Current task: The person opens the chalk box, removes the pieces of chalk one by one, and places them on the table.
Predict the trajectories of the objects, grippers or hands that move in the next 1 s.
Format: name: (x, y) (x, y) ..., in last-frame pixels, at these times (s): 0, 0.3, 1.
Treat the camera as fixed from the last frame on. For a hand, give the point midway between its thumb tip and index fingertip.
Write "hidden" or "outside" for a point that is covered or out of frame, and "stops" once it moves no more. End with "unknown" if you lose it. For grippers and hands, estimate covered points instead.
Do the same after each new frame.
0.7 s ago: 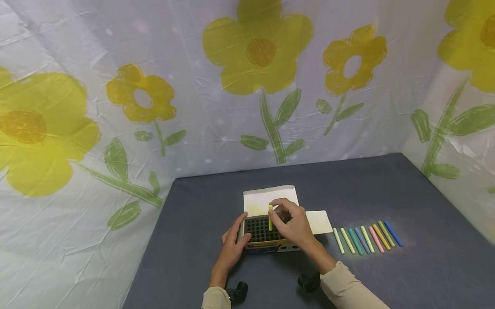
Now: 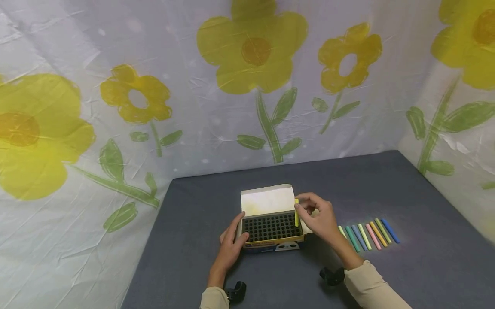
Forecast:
yellow chalk stick: (296, 213) (310, 213) (339, 215)
right hand: (291, 203) (304, 202) (332, 205)

